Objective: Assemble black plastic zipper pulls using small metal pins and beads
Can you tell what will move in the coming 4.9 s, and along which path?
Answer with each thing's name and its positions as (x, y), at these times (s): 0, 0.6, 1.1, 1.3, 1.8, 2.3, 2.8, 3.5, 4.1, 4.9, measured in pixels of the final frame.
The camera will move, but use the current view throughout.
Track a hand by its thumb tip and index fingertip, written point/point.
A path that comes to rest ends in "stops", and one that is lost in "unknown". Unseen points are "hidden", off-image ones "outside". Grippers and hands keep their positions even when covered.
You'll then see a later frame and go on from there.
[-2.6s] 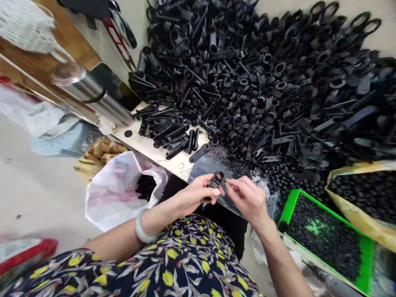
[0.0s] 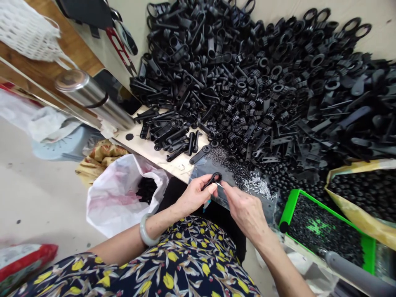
black plastic zipper pull: (213, 180) (212, 180) (212, 178) (211, 177) (211, 174) (213, 170) (209, 165) (214, 168) (215, 167) (211, 179)
thin metal pin tool: (220, 185) (219, 188) (218, 186) (218, 185) (219, 183) hidden hidden (229, 164) (234, 176) (224, 184)
left hand: (221, 184)/(220, 186) (220, 184)/(218, 190) (219, 182)/(218, 186) (218, 180)/(217, 184) (218, 180)/(217, 181) (214, 179)/(218, 164) (209, 172)/(212, 159) (218, 171)/(213, 175) (226, 171)/(220, 177) (224, 184)/(216, 189)
right hand: (231, 193)/(221, 183) (223, 193)/(215, 190) (220, 191)/(213, 189) (219, 190)/(213, 189) (223, 189)/(215, 182) (228, 188)/(223, 180) (230, 188)/(226, 181) (231, 172)/(226, 172) (239, 181)/(235, 180) (228, 187)/(222, 185)

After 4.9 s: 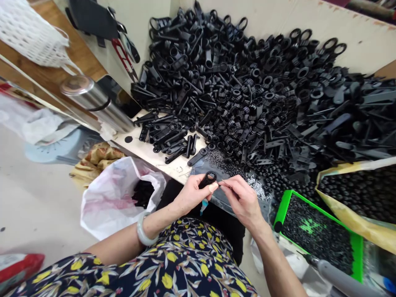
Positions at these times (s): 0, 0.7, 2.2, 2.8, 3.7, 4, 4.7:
black plastic zipper pull: (208, 179) (209, 178) (213, 189) (215, 189) (214, 185) (214, 184) (211, 186)
thin metal pin tool: (221, 185) (225, 185) (219, 194) (219, 196) (224, 193) (221, 193) (217, 193)
left hand: (220, 184)/(213, 189) (223, 182)/(216, 188) (223, 200)/(220, 197) (222, 194)/(218, 200) (221, 188)/(219, 195) (221, 189)/(218, 195) (218, 190)/(217, 193)
right hand: (225, 187)/(218, 185) (226, 188)/(223, 185) (224, 194)/(218, 191) (222, 195)/(218, 196) (229, 195)/(223, 191) (226, 199)/(222, 198) (220, 199)/(219, 206)

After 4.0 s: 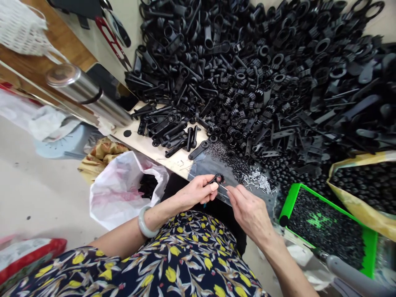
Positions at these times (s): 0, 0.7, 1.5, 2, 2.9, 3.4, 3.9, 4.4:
left hand: (224, 184)/(220, 190) (221, 185)/(219, 188) (220, 180)/(220, 182) stops
right hand: (229, 194)/(225, 192) (223, 193)/(222, 200) (222, 192)/(221, 197) (223, 191)/(221, 196) (220, 190)/(218, 200) (220, 191)/(217, 200) (222, 193)/(222, 198) (226, 197)/(225, 196)

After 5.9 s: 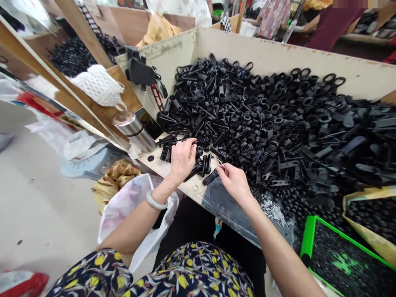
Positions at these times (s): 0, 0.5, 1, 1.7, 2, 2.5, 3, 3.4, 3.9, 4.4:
thin metal pin tool: (220, 163) hidden hidden (208, 150) (246, 159) hidden hidden hidden (225, 180) (227, 188)
flat black plastic pull piece: (210, 177) (210, 177) (210, 177) (209, 173) (203, 176) (211, 169) stops
black plastic zipper pull: hidden (225, 170) (209, 170) (206, 164) (227, 166) (213, 185) (212, 189) (205, 189) (217, 202) (222, 200)
left hand: (194, 145)/(196, 141) (206, 174)/(213, 166) (226, 210)/(233, 204) (221, 190)/(215, 187) (211, 182)/(206, 185) (215, 193)/(206, 193) (206, 187)/(199, 182) (206, 190)/(208, 193) (217, 210)/(221, 202) (235, 205)/(229, 210)
right hand: (218, 169)/(218, 174) (228, 182)/(228, 187) (231, 207)/(231, 212) (205, 159)/(208, 163) (228, 167)/(231, 175) (216, 190)/(220, 199) (212, 187)/(216, 198) (239, 194)/(237, 195) (230, 187)/(227, 186) (238, 206)/(234, 205)

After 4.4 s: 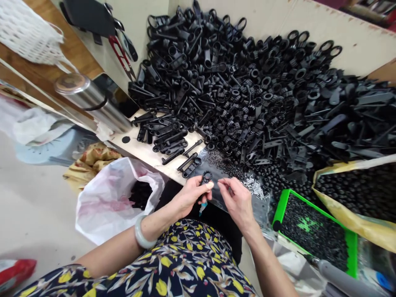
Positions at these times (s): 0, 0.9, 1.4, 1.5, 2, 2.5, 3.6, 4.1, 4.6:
thin metal pin tool: (212, 168) (215, 185) (215, 180) (214, 179) (214, 174) hidden (218, 180) (220, 185) (218, 187)
left hand: (218, 184)/(212, 189) (216, 184)/(209, 190) (213, 190)/(212, 191) (213, 192)/(210, 193) (216, 195)/(214, 196) (218, 190)/(212, 192) (217, 179)/(214, 185) (218, 181)/(214, 188) (219, 184)/(210, 192)
right hand: (221, 185)/(218, 184) (214, 187)/(212, 186) (212, 184)/(211, 177) (212, 184)/(210, 178) (216, 187)/(213, 183) (223, 181)/(223, 174) (219, 184)/(217, 182) (223, 187)/(219, 185) (222, 189)/(217, 188)

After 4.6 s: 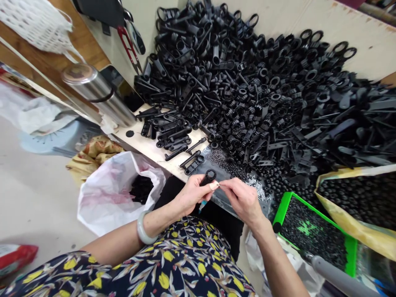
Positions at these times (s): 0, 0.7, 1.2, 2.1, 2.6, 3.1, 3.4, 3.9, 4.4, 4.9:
thin metal pin tool: (220, 186) (223, 184) (223, 188) (223, 188) (224, 187) (217, 198) (217, 198) (216, 198) (215, 195) (215, 184)
black plastic zipper pull: (209, 177) (209, 176) (209, 180) (211, 183) (216, 189) (215, 189) (214, 189) (213, 186) (211, 182) (209, 180)
left hand: (222, 183)/(212, 190) (222, 181)/(215, 188) (221, 185)/(217, 191) (223, 189)/(219, 193) (220, 204)/(222, 196) (222, 200)/(218, 197) (222, 197)/(217, 198) (221, 188)/(219, 194) (219, 186)/(217, 190) (218, 184)/(214, 188)
right hand: (224, 188)/(219, 187) (225, 188)/(221, 184) (224, 190)/(221, 191) (224, 190)/(222, 194) (226, 189)/(224, 191) (222, 195)/(219, 193) (222, 195)/(218, 195) (221, 196)/(214, 189) (225, 194)/(215, 185) (229, 193)/(217, 183)

